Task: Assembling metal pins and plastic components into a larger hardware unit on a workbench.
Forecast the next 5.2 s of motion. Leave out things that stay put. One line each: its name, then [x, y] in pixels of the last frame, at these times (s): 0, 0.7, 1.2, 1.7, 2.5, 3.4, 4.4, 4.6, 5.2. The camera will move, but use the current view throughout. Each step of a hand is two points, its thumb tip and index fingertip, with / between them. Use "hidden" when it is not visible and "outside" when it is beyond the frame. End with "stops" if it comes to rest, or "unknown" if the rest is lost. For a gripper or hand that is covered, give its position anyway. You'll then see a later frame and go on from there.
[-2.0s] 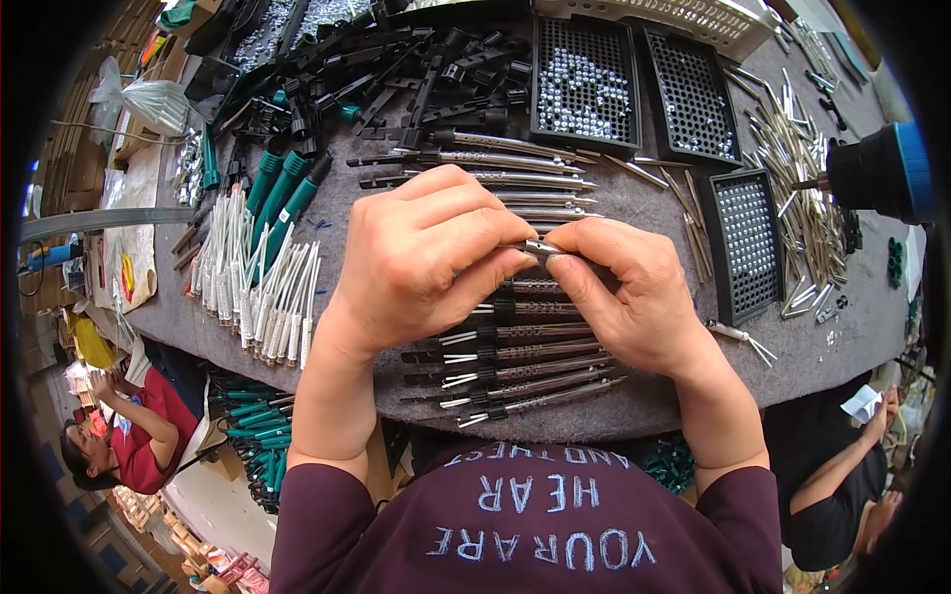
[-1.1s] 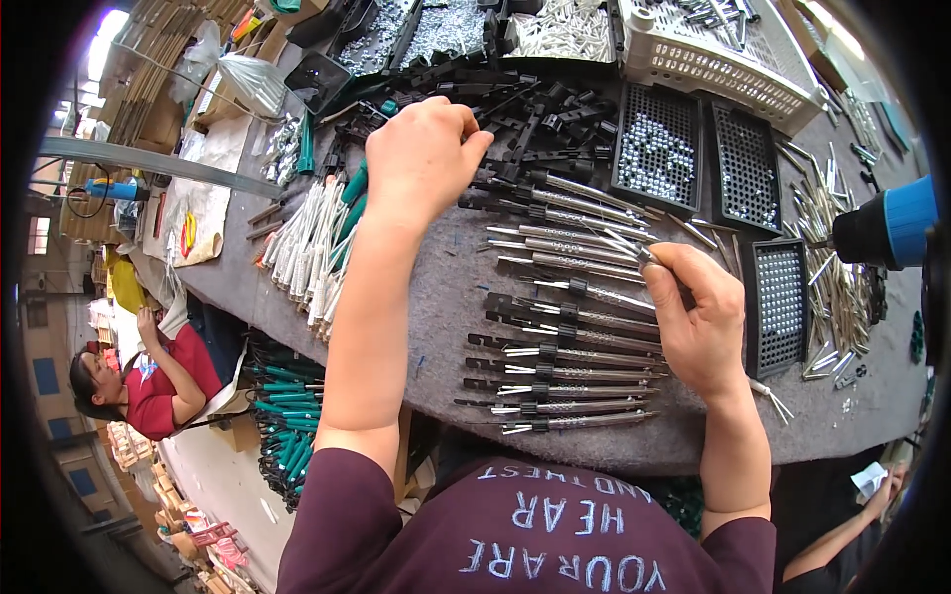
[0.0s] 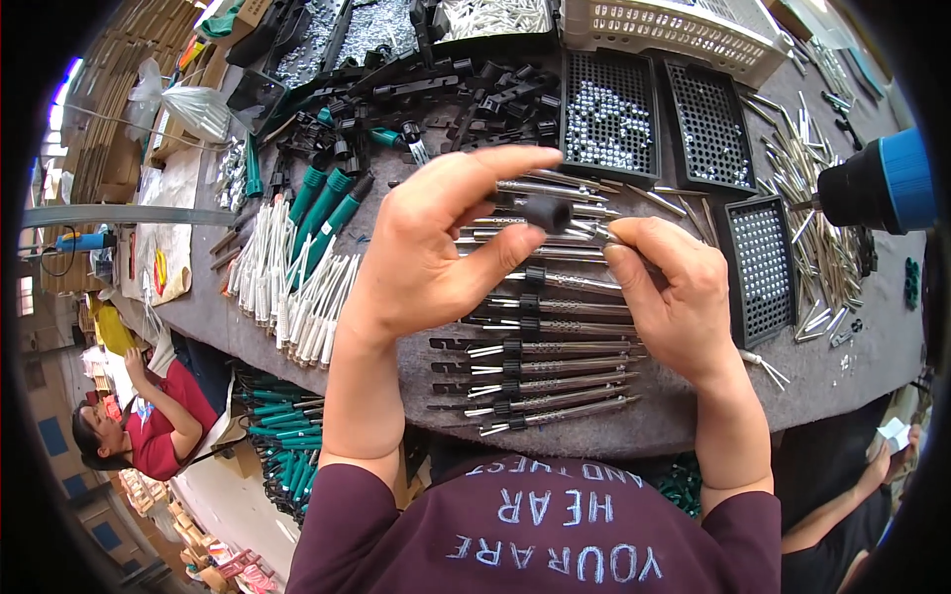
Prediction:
metal tube with white wires: [609, 235] [615, 229] [623, 225] [600, 230] [647, 210] [640, 215] [608, 248] [608, 248] [618, 237]
black plastic holder with collar: [545, 212] [457, 189] [464, 161] [448, 187] [563, 201] [511, 189] [496, 198] [505, 218] [521, 212]
left hand: [513, 228]/[537, 169] [545, 204]/[544, 195] [527, 171]/[558, 160] [555, 210]/[562, 197] [606, 231]/[581, 217] [503, 202]/[499, 181] [494, 211]/[493, 186] [491, 226]/[496, 202] [522, 223]/[529, 189]
right hand: [607, 249]/[611, 237] [612, 244]/[617, 227] [620, 237]/[625, 221] [609, 249]/[601, 242] [656, 224]/[644, 209] [637, 230]/[641, 212] [609, 262]/[615, 241] [611, 262]/[615, 241] [617, 250]/[620, 230]

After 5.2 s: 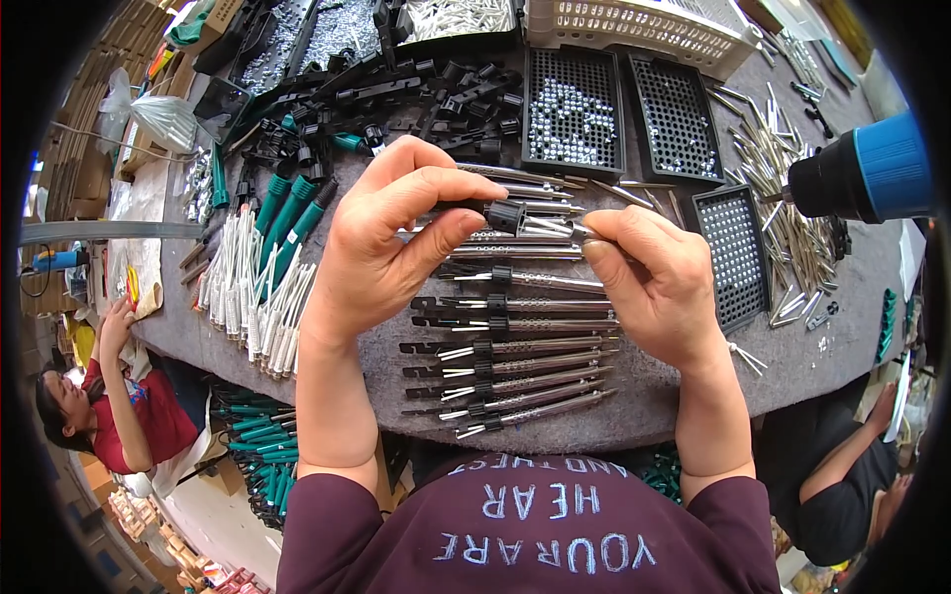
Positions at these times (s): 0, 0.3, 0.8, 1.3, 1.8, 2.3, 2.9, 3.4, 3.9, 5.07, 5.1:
metal tube with white wires: [584, 233] [587, 230] [579, 230] [585, 263] [577, 261] [578, 267] [577, 273] [580, 282] [578, 282] [579, 297] [579, 294]
black plastic holder with collar: [484, 212] [484, 205] [492, 222] [509, 240] [521, 245] [526, 260] [512, 244] [517, 262] [516, 270] [529, 291] [528, 289]
left hand: [486, 223]/[492, 189] [485, 220]/[494, 184] [484, 230]/[492, 200] [496, 248]/[510, 221] [510, 260]/[521, 225] [515, 275]/[529, 233] [506, 254]/[512, 230] [520, 282]/[532, 218] [523, 288]/[533, 254] [531, 294]/[548, 267] [531, 292]/[545, 264]
right hand: [583, 246]/[586, 226] [585, 244]/[588, 225] [584, 245]/[587, 231] [559, 273]/[559, 248] [567, 270]/[566, 258] [569, 274]/[566, 268] [552, 282]/[557, 244] [549, 294]/[557, 219] [551, 288]/[556, 216] [552, 302]/[557, 222] [555, 299]/[560, 228]

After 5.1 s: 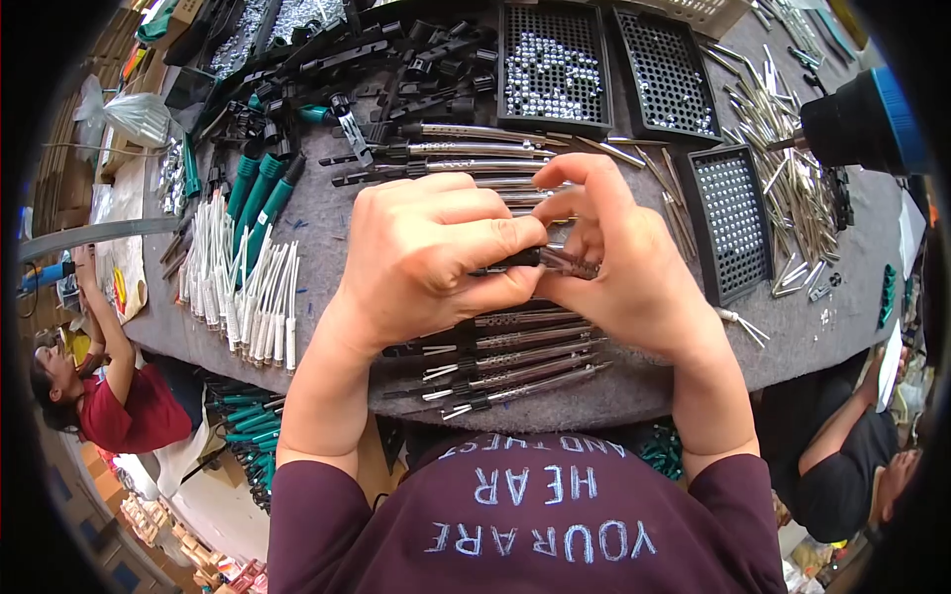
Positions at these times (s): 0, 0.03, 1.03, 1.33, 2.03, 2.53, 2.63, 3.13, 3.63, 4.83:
metal tube with white wires: [568, 263] [567, 260] [540, 224] [540, 227] [543, 230] [554, 232] [561, 231] [565, 234] [562, 222] [514, 249]
black plastic holder with collar: [513, 258] [511, 256] [487, 225] [488, 228] [492, 232] [497, 233] [498, 229] [506, 234] [509, 218] [467, 247]
left hand: [516, 262]/[532, 231] [515, 259]/[529, 228] [504, 245]/[504, 202] [505, 247]/[504, 205] [510, 249]/[507, 213] [504, 251]/[506, 216] [494, 245]/[498, 212] [504, 248]/[501, 216] [483, 231]/[493, 200] [391, 231]/[390, 212]
right hand: [539, 270]/[540, 182] [542, 266]/[544, 188] [553, 235]/[550, 215] [551, 238]/[555, 225] [548, 241]/[553, 225] [546, 247]/[550, 226] [553, 247]/[556, 223] [561, 257]/[568, 231] [558, 243]/[566, 221] [576, 223]/[585, 206]

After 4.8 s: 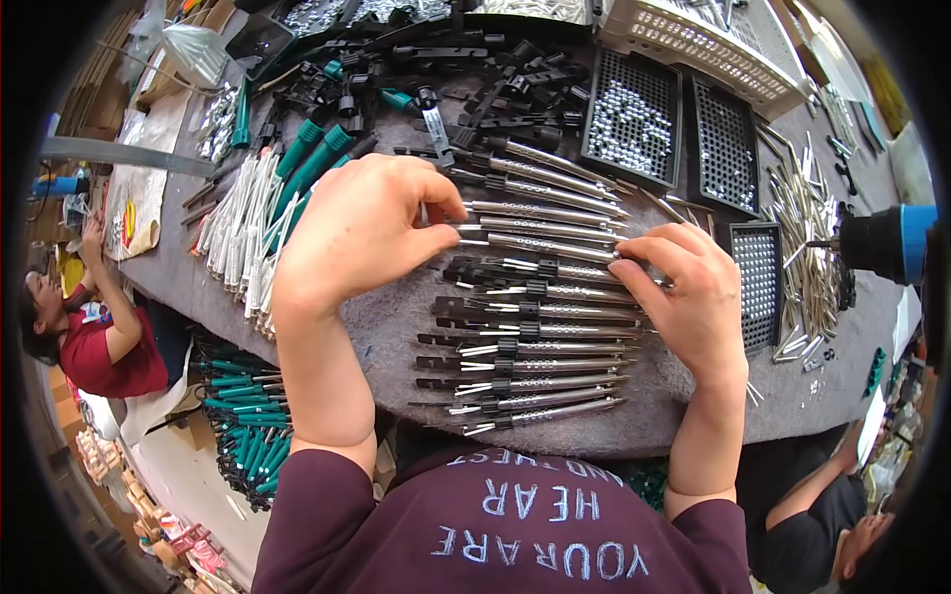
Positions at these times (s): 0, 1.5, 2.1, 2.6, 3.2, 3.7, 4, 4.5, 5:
metal tube with white wires: [553, 248] [582, 233] [594, 246] [601, 251] [598, 263] [593, 272] [616, 240] [626, 231] [631, 229]
black plastic holder with collar: [435, 128] [435, 128] [435, 128] [435, 128] [435, 128] [435, 128] [435, 128] [414, 117] [489, 156]
left hand: [447, 234]/[450, 216] [555, 230]/[553, 197] [579, 265]/[579, 230] [601, 273]/[600, 236] [593, 281]/[594, 250] [584, 283]/[591, 253] [520, 216]/[543, 123] [440, 114]/[403, 136] [475, 151]/[480, 133]
right hand: [621, 266]/[632, 252] [595, 259]/[590, 238] [599, 269]/[579, 260] [602, 272]/[586, 268] [598, 284]/[582, 281] [591, 285]/[583, 264] [616, 262]/[620, 247] [623, 244]/[628, 236] [632, 245]/[640, 231]

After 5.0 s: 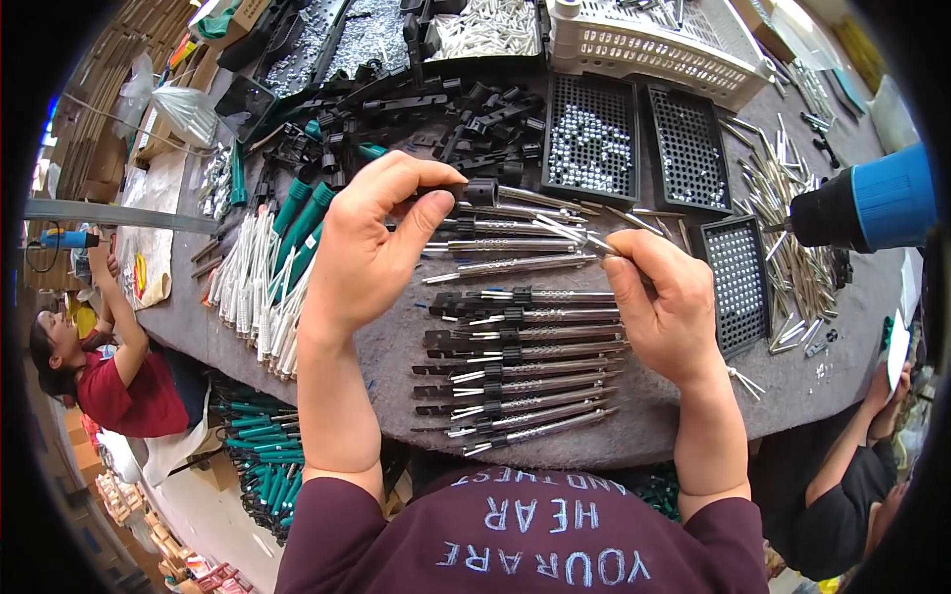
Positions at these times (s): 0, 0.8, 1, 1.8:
metal tube with white wires: [600, 245] [590, 251] [593, 247] [585, 260]
black plastic holder with collar: [464, 193] [490, 217] [488, 220] [514, 242]
left hand: [444, 194]/[448, 176] [469, 218]/[480, 198] [469, 223]/[481, 199] [506, 251]/[510, 223]

